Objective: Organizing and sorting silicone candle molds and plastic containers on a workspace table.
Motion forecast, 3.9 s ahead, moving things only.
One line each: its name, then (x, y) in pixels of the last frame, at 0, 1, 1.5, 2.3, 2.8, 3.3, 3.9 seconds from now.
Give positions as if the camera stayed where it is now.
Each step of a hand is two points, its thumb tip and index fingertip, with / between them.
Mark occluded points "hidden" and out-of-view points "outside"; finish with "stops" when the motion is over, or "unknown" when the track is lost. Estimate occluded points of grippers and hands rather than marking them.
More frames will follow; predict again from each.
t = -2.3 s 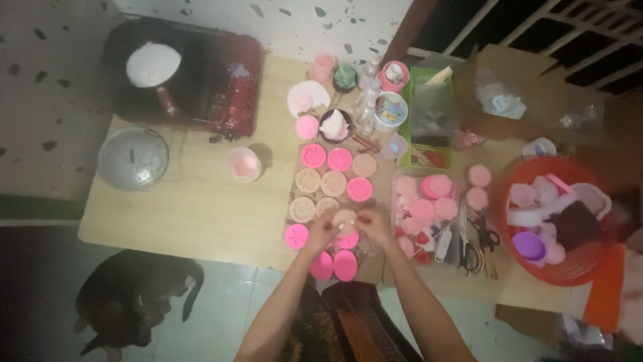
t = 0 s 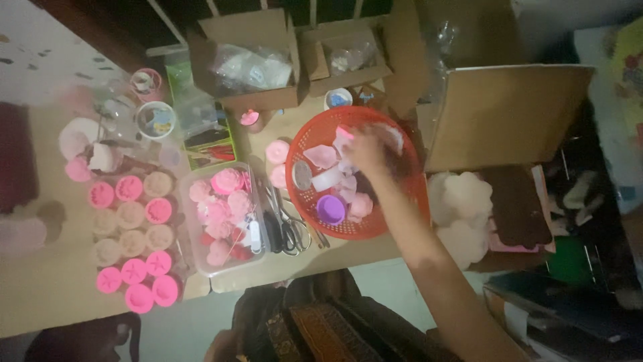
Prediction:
bunch of translucent and pink molds: (347, 146) (420, 156) (337, 146) stops
bright pink round silicone mold: hidden hidden hidden (330, 179) (293, 211) (272, 200) (156, 209)
purple round silicone mold: (331, 209) (337, 204) (325, 201) (323, 194) stops
left hand: (248, 348)/(248, 348) (350, 227)/(331, 197) (320, 185)/(320, 173) (270, 203)/(292, 202) (267, 229)/(269, 203) (209, 210)/(226, 192) (158, 266)/(169, 264)
right hand: (344, 144)/(352, 131) (426, 162)/(470, 142) (354, 194)/(358, 188) (351, 189)/(341, 176) (325, 231)/(320, 216) (297, 207)/(293, 186) (163, 203)/(161, 190)

